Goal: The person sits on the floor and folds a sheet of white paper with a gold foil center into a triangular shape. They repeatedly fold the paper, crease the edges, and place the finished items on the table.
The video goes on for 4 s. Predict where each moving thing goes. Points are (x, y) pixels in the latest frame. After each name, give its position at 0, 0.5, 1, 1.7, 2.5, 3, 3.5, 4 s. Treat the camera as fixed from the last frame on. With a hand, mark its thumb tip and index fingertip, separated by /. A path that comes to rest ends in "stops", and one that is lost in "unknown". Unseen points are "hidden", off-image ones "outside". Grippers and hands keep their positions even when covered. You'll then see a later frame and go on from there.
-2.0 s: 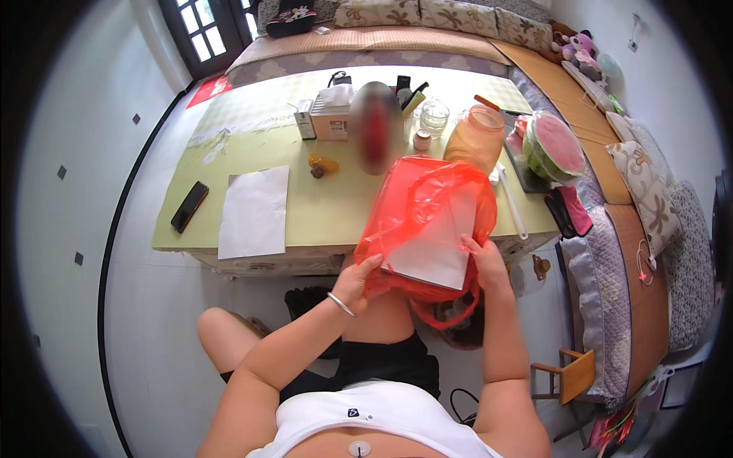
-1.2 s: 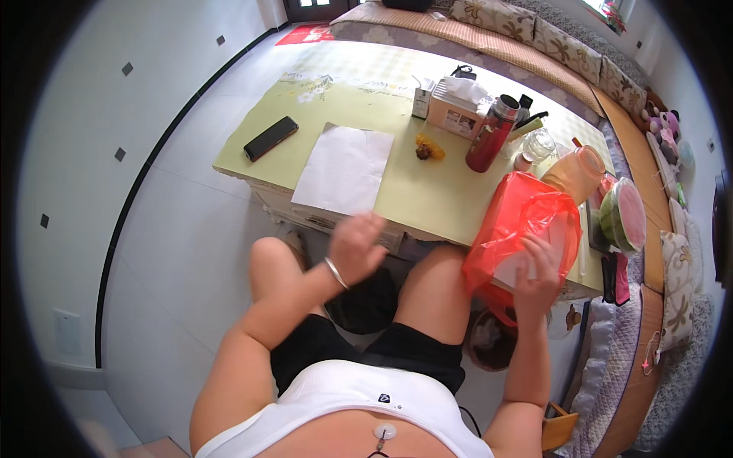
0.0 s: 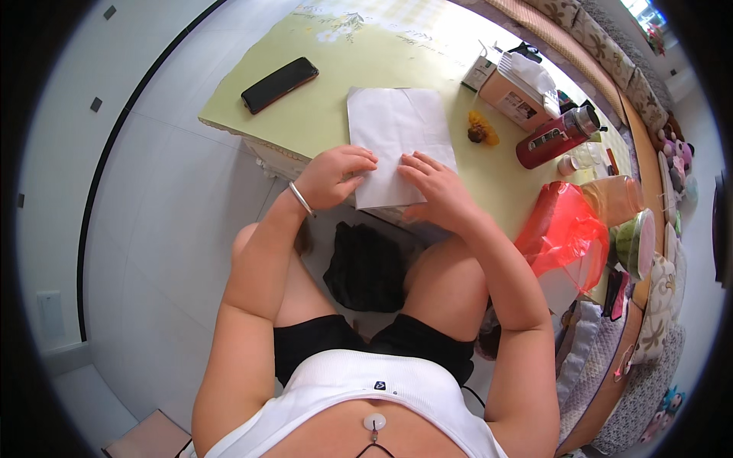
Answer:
stack of white-backed sheets: (400, 147) (401, 171) stops
left hand: (358, 179)/(374, 168) (371, 221)/(376, 172) (365, 197)/(367, 172) (357, 183)/(372, 165) (358, 172)/(370, 166) (355, 177)/(372, 168) (357, 150)/(355, 149) (360, 130)/(347, 110)
right hand: (409, 212)/(401, 166) (414, 201)/(413, 192) (416, 188)/(418, 183) (466, 383)/(442, 385) (408, 205)/(400, 190) (408, 187)/(407, 181) (443, 161)/(442, 158) (440, 137)/(445, 147)

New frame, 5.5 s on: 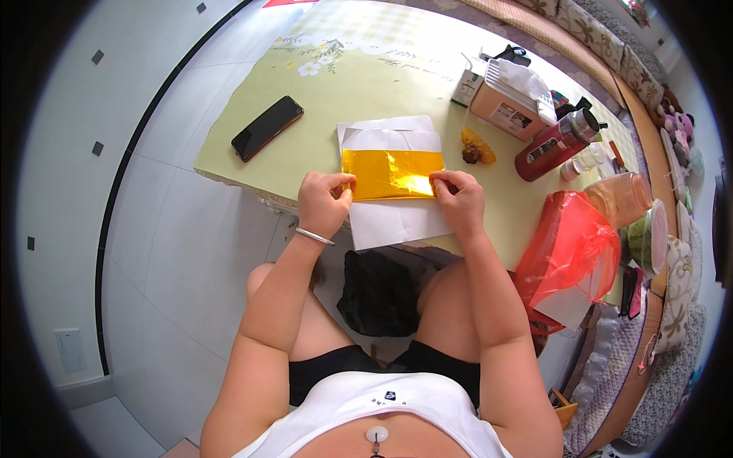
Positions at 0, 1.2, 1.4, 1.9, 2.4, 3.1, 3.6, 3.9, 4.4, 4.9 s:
gold foil sheet with white back: (392, 171) (392, 172) (390, 173) (390, 173) (392, 181) (396, 202) (395, 204) (396, 204) (404, 201) (397, 202)
left hand: (346, 192)/(351, 181) (362, 240)/(360, 195) (342, 181)/(342, 157) (341, 165)/(338, 155) (344, 172)/(344, 177) (350, 201)/(342, 202) (354, 210)/(346, 206) (352, 208)/(344, 206) (369, 215)/(399, 208) (323, 223)/(361, 199)
right hand: (436, 181)/(434, 178) (417, 225)/(433, 185) (442, 186)/(448, 168) (428, 170)/(434, 155) (438, 167)/(438, 176) (439, 204)/(448, 207) (439, 202)/(449, 206) (438, 203)/(448, 204) (444, 200)/(457, 185) (424, 226)/(441, 191)

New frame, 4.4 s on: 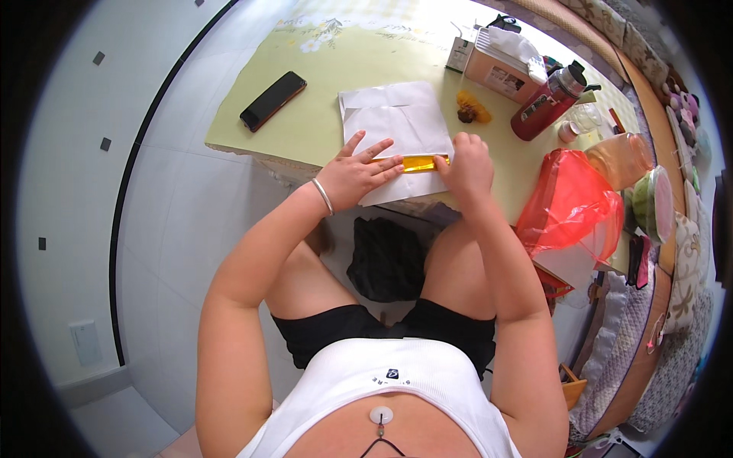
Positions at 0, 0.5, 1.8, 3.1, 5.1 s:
gold foil sheet with white back: (404, 160) (397, 162) (400, 134) (405, 156) (400, 147)
left hand: (371, 174)/(399, 167) (328, 185)/(363, 160) (376, 150)/(388, 152) (361, 173)/(362, 168) (409, 207)/(409, 154)
right hand: (442, 159)/(455, 145) (424, 184)/(440, 150) (425, 207)/(410, 181) (436, 165)/(434, 156) (411, 189)/(421, 148)

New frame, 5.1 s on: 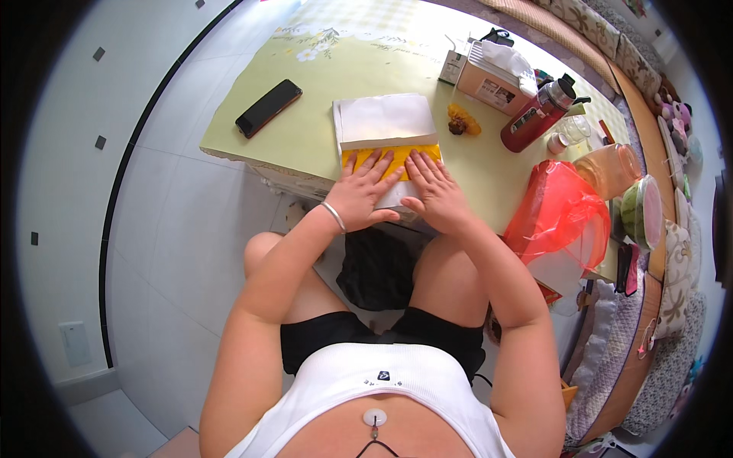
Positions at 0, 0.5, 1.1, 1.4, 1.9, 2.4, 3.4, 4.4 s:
gold foil sheet with white back: (391, 157) (392, 158) (392, 147) (393, 152) (393, 147) (396, 145) (394, 149) (380, 175)
left hand: (398, 216)/(399, 164) (367, 189)/(365, 170) (386, 187)/(390, 176) (383, 197)/(393, 184) (400, 178)/(391, 177) (396, 169)/(389, 172) (348, 161)/(356, 139) (347, 198)/(360, 188)
right hand: (401, 199)/(411, 158) (427, 182)/(424, 174) (406, 211)/(401, 188) (411, 210)/(407, 196) (424, 178)/(429, 167) (388, 218)/(406, 173) (386, 218)/(392, 173) (391, 188)/(397, 180)

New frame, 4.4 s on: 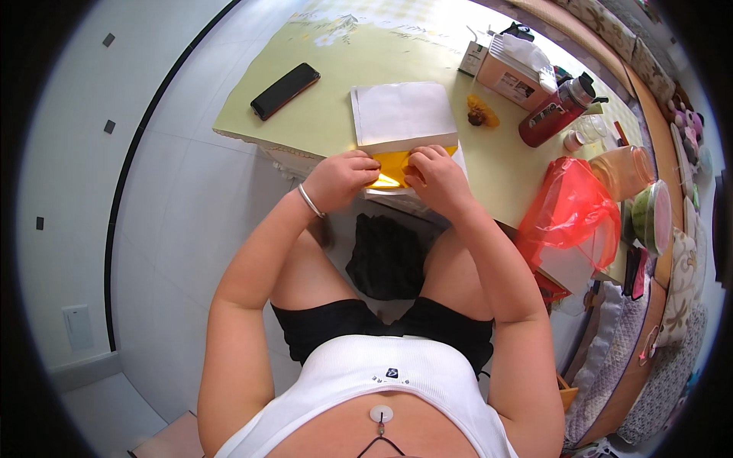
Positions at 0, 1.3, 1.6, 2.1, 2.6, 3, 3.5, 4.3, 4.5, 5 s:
gold foil sheet with white back: (399, 161) (400, 163) (400, 163) (399, 160) (401, 161) (415, 165) (418, 167) (419, 172) (418, 177) (407, 160)
left hand: (364, 183)/(378, 174) (380, 164)/(379, 151) (382, 163)/(381, 150) (378, 159)/(379, 143) (381, 194)/(386, 164) (397, 171)/(396, 162) (395, 158)/(392, 147) (381, 185)/(387, 165) (379, 179)/(386, 168) (376, 164)/(380, 155)
right hand: (409, 175)/(415, 168) (403, 178)/(415, 182) (405, 176)/(411, 171) (406, 175)/(400, 158) (404, 176)/(400, 158) (434, 154)/(428, 135) (433, 150)/(425, 142) (446, 178)/(443, 148) (449, 179)/(445, 159) (431, 163)/(425, 149)

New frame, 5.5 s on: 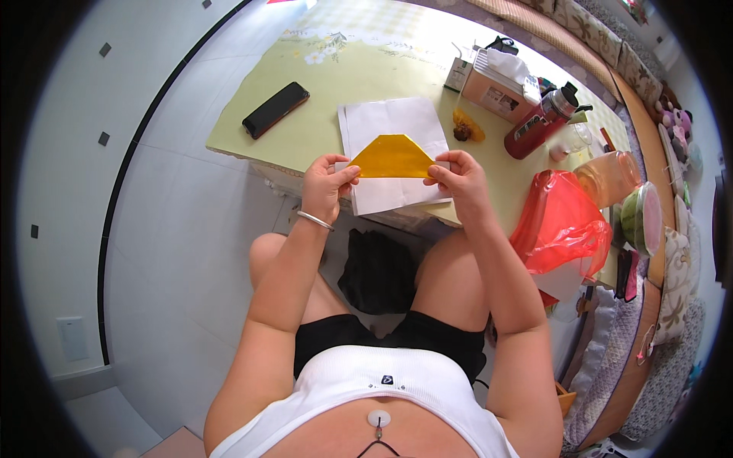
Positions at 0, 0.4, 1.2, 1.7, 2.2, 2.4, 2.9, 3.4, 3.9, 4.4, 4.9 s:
gold foil sheet with white back: (392, 158) (389, 146) (387, 158) (388, 155) (472, 166) (486, 184) (493, 178) (495, 185) stops
gold foil sheet with white back: (394, 128) (394, 128) (394, 128) (394, 128) (394, 128) (394, 128) (361, 147) (361, 150) (392, 151) stops
stack of white-backed sheets: (394, 132) (394, 132) (394, 132) (394, 132) (394, 132) (394, 132) (394, 132) (411, 146) (397, 157) (395, 188) (395, 188)
left hand: (355, 166)/(348, 159) (348, 161)/(343, 156) (349, 160)/(352, 159) (351, 158)/(351, 154) (365, 174)/(363, 159) (364, 175)/(362, 162) (373, 207)/(358, 159) (342, 210)/(368, 174) (371, 190)/(371, 171) (352, 167)/(349, 141) (354, 169)/(358, 155)
right hand: (431, 165)/(435, 158) (433, 159)/(435, 156) (430, 167)/(427, 165) (435, 167)/(432, 162) (498, 194)/(499, 184) (501, 221)/(502, 208) (463, 208)/(486, 191) (401, 211)/(398, 169) (441, 189)/(436, 178) (429, 153)/(441, 163) (427, 154)/(441, 163)

